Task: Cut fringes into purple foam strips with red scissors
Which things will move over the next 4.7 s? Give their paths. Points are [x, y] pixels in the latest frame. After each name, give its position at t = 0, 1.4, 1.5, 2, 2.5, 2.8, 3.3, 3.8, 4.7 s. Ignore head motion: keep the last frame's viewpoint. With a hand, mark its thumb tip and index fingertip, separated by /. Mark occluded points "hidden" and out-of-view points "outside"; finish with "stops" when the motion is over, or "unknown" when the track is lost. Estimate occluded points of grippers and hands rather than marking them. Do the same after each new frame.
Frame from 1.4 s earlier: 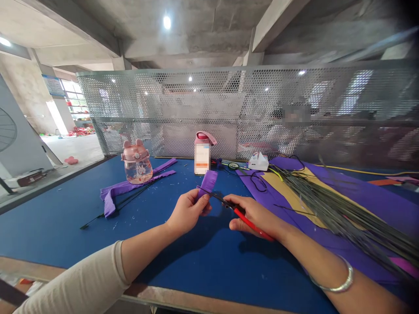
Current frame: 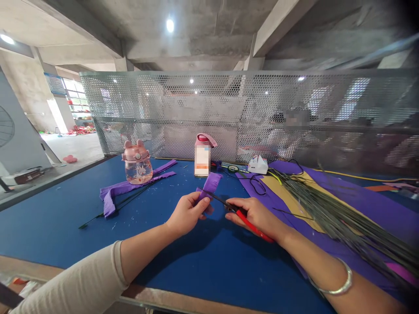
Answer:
red-handled scissors: [237, 211] [233, 215] [233, 215] [235, 213] [233, 212] [233, 214] [234, 215] [234, 214] [253, 192]
purple foam strip: [209, 187] [211, 187] [211, 187] [209, 188] [204, 188] [205, 189] [209, 190] [207, 190] [199, 187]
left hand: [211, 198]/[211, 204] [212, 198]/[210, 208] [211, 198]/[210, 208] [212, 198]/[212, 205] [208, 194]/[206, 205] [210, 196]/[207, 206] [213, 200]/[209, 210] [213, 200]/[208, 210] [209, 197]/[208, 192]
right hand: [226, 215]/[226, 214] [222, 224]/[220, 215] [220, 224]/[221, 215] [222, 217]/[223, 214] [233, 225]/[220, 212] [232, 228]/[220, 215] [231, 226]/[219, 217] [225, 222]/[222, 219] [238, 188]/[244, 187]

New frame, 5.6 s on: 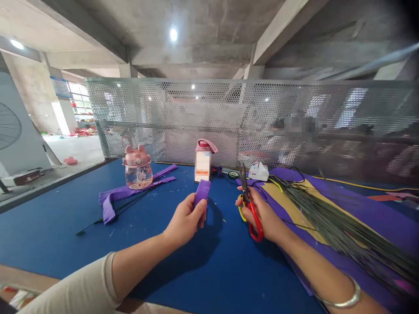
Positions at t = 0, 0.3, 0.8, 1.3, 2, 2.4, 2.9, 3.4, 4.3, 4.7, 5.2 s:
red-handled scissors: [248, 203] [247, 215] [239, 223] [238, 225] [239, 224] [239, 224] [237, 221] [239, 219] [239, 224] [239, 222] [241, 219]
purple foam strip: [202, 193] [200, 191] [212, 194] [215, 197] [214, 197] [213, 196] [209, 196] stops
left hand: [208, 199]/[207, 204] [205, 194]/[203, 199] [212, 205]/[209, 215] [215, 209]/[213, 219] [214, 208]/[213, 218] [214, 208]/[213, 219] [214, 207]/[212, 216] [211, 203]/[209, 212] [214, 208]/[210, 219] [214, 207]/[211, 217] [215, 208]/[214, 215]
right hand: [241, 208]/[238, 189] [238, 220]/[230, 210] [230, 243]/[222, 219] [226, 241]/[219, 217] [225, 242]/[224, 222] [224, 236]/[225, 223] [225, 231]/[224, 220] [229, 241]/[225, 214] [225, 235]/[226, 223] [226, 230]/[225, 223] [229, 224]/[229, 221]

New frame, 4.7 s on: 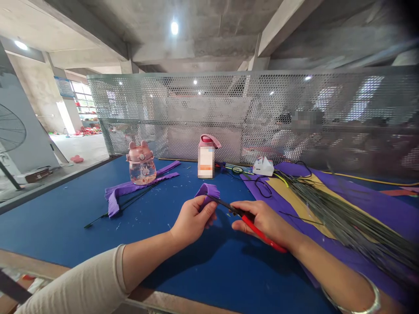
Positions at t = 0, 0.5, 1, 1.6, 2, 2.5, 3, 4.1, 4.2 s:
right hand: [229, 225]/[229, 218] [232, 219]/[232, 216] [234, 236]/[231, 213] [234, 238]/[231, 216] [232, 231]/[232, 218] [231, 224]/[234, 221] [239, 234]/[226, 212] [235, 236]/[224, 220] [234, 236]/[225, 220]

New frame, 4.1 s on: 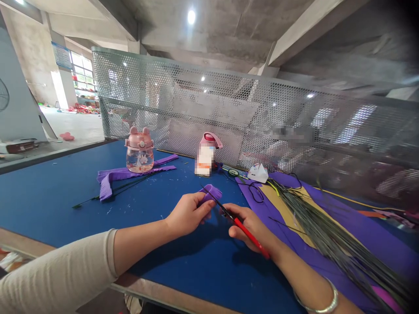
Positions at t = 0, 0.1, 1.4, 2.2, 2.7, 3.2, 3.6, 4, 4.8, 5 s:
red-handled scissors: [236, 221] [235, 220] [240, 216] [239, 216] [239, 214] [251, 218] [262, 205] [259, 199] [253, 205] [253, 204]
purple foam strip: [211, 194] [211, 193] [208, 191] [210, 192] [211, 190] [214, 201] [199, 178] [200, 218] [188, 225] [207, 241]
left hand: [215, 202]/[211, 212] [215, 201]/[211, 212] [215, 197]/[214, 200] [214, 197]/[211, 206] [214, 197]/[209, 207] [217, 196]/[211, 209] [207, 186]/[205, 183] [210, 205]/[206, 209] [205, 214]/[204, 220] [200, 221]/[208, 234]
right hand: [231, 234]/[218, 217] [229, 234]/[219, 218] [244, 229]/[223, 211] [239, 224]/[225, 219] [230, 219]/[225, 218] [255, 231]/[232, 220] [260, 204]/[245, 201] [241, 195]/[248, 189] [242, 196]/[244, 190] [243, 195]/[244, 191]

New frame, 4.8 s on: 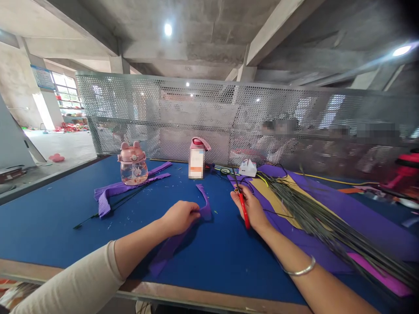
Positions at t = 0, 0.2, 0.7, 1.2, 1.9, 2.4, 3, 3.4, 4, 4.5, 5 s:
red-handled scissors: [242, 199] [242, 198] [255, 191] [255, 191] [226, 217] [229, 217] stops
purple foam strip: [185, 227] [203, 238] [213, 237] [196, 193] [201, 194] [207, 197] [207, 197] [208, 198] [206, 197] stops
left hand: [199, 214]/[200, 220] [196, 221]/[204, 232] [199, 201]/[199, 207] [196, 197]/[192, 204] [204, 197]/[202, 203] [211, 204]/[206, 213] [208, 201]/[206, 211] [210, 203]/[207, 213] [208, 202]/[206, 211] [209, 203]/[206, 212] [207, 200]/[205, 208]
right hand: [231, 193]/[233, 187] [232, 192]/[234, 187] [245, 186]/[246, 179] [248, 190]/[241, 185] [216, 222]/[214, 210] [221, 223]/[213, 212] [226, 224]/[214, 217] [223, 225]/[214, 217] [221, 223]/[215, 218] [220, 222]/[218, 219] [233, 230]/[214, 213]

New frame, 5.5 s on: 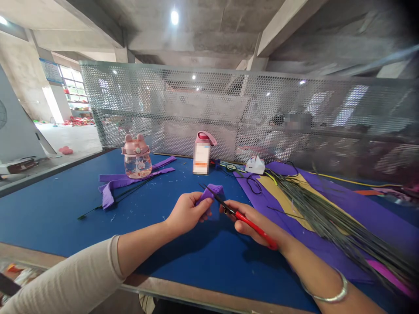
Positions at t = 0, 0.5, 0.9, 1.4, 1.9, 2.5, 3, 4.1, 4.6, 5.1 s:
right hand: [236, 226]/[220, 214] [227, 221]/[222, 216] [225, 219]/[223, 216] [229, 231]/[223, 211] [225, 235]/[222, 213] [237, 237]/[223, 215] [225, 225]/[224, 217] [226, 234]/[223, 210] [232, 230]/[222, 213] [225, 225]/[223, 215]

